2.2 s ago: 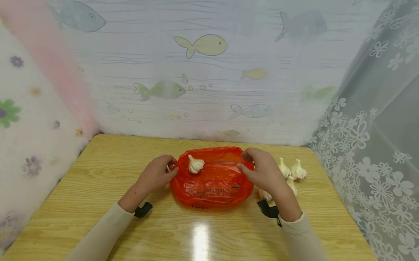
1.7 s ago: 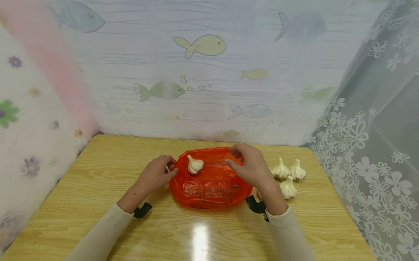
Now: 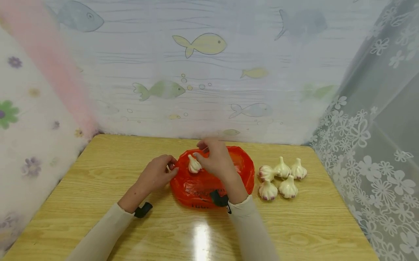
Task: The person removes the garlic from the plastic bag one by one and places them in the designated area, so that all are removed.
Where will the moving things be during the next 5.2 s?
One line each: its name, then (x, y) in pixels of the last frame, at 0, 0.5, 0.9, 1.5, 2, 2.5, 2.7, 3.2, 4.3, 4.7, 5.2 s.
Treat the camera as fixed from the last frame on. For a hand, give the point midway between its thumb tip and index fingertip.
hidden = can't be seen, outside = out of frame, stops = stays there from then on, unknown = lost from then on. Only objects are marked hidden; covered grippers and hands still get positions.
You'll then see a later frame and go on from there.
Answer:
white garlic bulb: (194, 165) (194, 165) (193, 165) (192, 165) (192, 167) (192, 165) (192, 164) (195, 162) (207, 162) (213, 164) (220, 167)
right hand: (194, 151) (189, 155) (188, 159) (187, 166) (189, 170) (188, 168) (187, 165) (189, 163) (202, 159) (208, 166) (214, 169)

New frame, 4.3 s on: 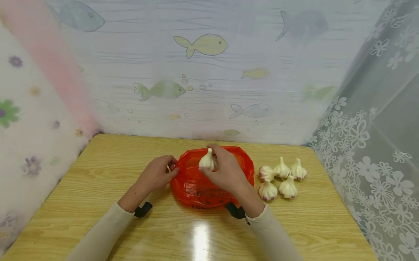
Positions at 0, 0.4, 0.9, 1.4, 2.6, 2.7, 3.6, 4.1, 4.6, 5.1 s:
white garlic bulb: (208, 162) (214, 165) (220, 167) (231, 170) (262, 163) (264, 163) (291, 163) (303, 166) (308, 172) (307, 180)
right hand: (202, 159) (208, 166) (214, 169) (226, 172) (257, 162) (259, 162) (284, 161) (297, 163) (305, 171) (305, 178)

